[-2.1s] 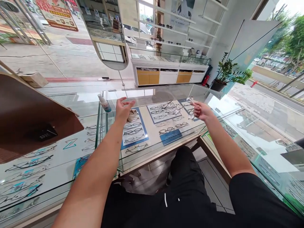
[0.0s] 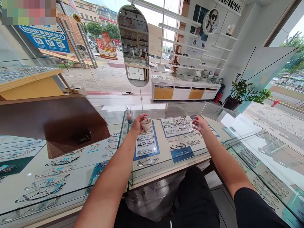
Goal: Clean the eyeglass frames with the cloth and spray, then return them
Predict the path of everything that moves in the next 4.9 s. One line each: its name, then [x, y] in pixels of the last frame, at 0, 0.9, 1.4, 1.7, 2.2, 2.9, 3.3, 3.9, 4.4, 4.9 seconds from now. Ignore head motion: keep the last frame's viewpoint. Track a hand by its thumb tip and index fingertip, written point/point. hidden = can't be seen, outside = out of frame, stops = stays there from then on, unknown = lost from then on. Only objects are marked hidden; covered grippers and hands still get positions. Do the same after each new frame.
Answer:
dark-rimmed eyeglasses: [196, 124] [197, 120] [155, 120] [155, 122] [155, 121] [155, 121] [157, 119] [163, 110] [157, 118] [157, 120]
left hand: [146, 114]/[147, 115] [147, 115]/[146, 117] [154, 123]/[154, 122] [156, 123]/[155, 123] [155, 122]/[153, 123] [155, 121]/[153, 122] [153, 119]/[150, 121] unknown
right hand: [194, 117]/[196, 118] [197, 110]/[198, 112] [160, 110]/[163, 117] [162, 111]/[165, 119] [159, 115]/[162, 119] [157, 119]/[157, 121] [158, 117]/[159, 118] [164, 111]/[166, 113] [160, 122]/[160, 124] [159, 124]/[159, 125]

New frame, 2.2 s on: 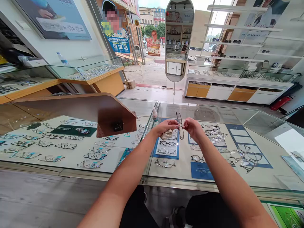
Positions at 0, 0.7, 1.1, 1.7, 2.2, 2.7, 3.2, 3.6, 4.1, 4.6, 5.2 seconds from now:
dark-rimmed eyeglasses: [180, 125] [180, 125] [182, 123] [191, 114] [182, 122] [181, 124] [181, 122] [189, 116] [191, 114] [192, 116] [186, 119]
small spray bottle: [155, 115] [155, 115] [155, 115] [155, 115] [155, 115] [155, 115] [155, 115] [155, 115] [155, 115] [159, 110] [166, 118]
right hand: [185, 119]/[188, 124] [182, 124]/[182, 125] [184, 121]/[185, 122] [193, 116]/[194, 118] [185, 127]/[184, 129] [183, 129]/[183, 130] [182, 125]/[183, 126] [188, 118]/[189, 120] [190, 116]/[193, 119] [191, 115]/[195, 119] [186, 119]/[189, 121]

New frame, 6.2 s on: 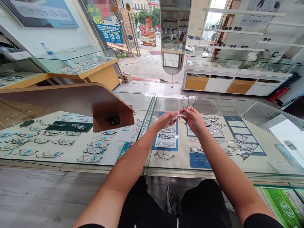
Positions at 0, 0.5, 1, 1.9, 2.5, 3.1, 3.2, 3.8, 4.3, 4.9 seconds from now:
dark-rimmed eyeglasses: [185, 110] [185, 110] [185, 110] [183, 111] [181, 113] [179, 115] [179, 115] [179, 116] stops
beige cleaning cloth: [168, 124] [168, 124] [168, 124] [170, 119] [176, 114] [175, 115] [175, 115] [174, 116] [173, 117] [172, 118]
small spray bottle: [174, 118] [149, 106] [151, 106] stops
left hand: [178, 111]/[175, 121] [154, 106]/[151, 106] [156, 107]/[152, 105] [171, 110]/[169, 112] [173, 105]/[170, 108] [175, 106]/[172, 110] [176, 106]/[171, 108] [175, 107]/[174, 108] [175, 107]/[171, 105] [176, 106]/[171, 109]
right hand: [185, 109]/[187, 112] [185, 109]/[187, 112] [184, 109]/[187, 112] [182, 111]/[186, 113] [179, 113]/[182, 116] [177, 115]/[180, 117] [177, 116]/[180, 117] [176, 117]/[179, 119] stops

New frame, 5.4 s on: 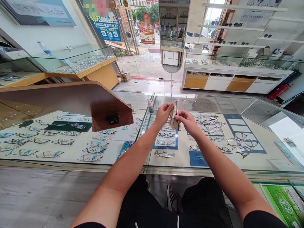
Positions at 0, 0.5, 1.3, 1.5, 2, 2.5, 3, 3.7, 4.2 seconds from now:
beige cleaning cloth: [173, 118] [172, 116] [171, 119] [171, 118] [172, 119] [173, 118] [174, 116] [174, 115] [176, 111]
left hand: [174, 103]/[173, 109] [175, 105]/[174, 108] [175, 106]/[175, 111] [174, 105]/[173, 111] [177, 107]/[176, 107] [177, 105]/[170, 110] [177, 105]/[177, 108] [177, 106]/[176, 108] [177, 108]/[176, 100]

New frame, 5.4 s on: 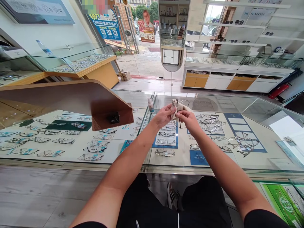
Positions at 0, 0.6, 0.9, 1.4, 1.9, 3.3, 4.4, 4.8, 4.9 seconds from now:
dark-rimmed eyeglasses: [178, 113] [177, 114] [178, 113] [176, 114] [178, 114] [179, 112] [188, 105] [185, 107] [185, 107]
beige cleaning cloth: [178, 109] [176, 110] [177, 109] [176, 110] [175, 111] [177, 111] [180, 118] [181, 121] [180, 121]
left hand: [178, 108]/[178, 106] [175, 102]/[176, 108] [177, 107]/[177, 107] [176, 105]/[177, 108] [177, 106]/[177, 108] [178, 106]/[177, 107] [179, 105]/[180, 111] [182, 110]/[183, 115] [182, 109]/[182, 115]
right hand: [174, 113]/[176, 116] [174, 114]/[174, 118] [175, 113]/[176, 117] [173, 115]/[174, 118] [172, 120]/[174, 120] [176, 111]/[175, 116] [188, 102]/[185, 107] [184, 106]/[181, 110] [184, 106]/[181, 109]

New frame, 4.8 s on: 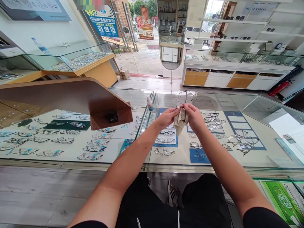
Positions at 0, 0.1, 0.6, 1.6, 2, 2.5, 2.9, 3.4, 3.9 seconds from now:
left hand: [182, 108]/[182, 114] [181, 108]/[182, 113] [181, 108]/[182, 114] [180, 111]/[180, 114] [182, 109]/[183, 113] [183, 112]/[185, 112] [181, 106]/[182, 107] [181, 107]/[183, 109] [182, 108]/[184, 110]
right hand: [183, 104]/[180, 108] [183, 105]/[181, 108] [182, 106]/[181, 109] [178, 111]/[181, 113] [184, 103]/[180, 107] stops

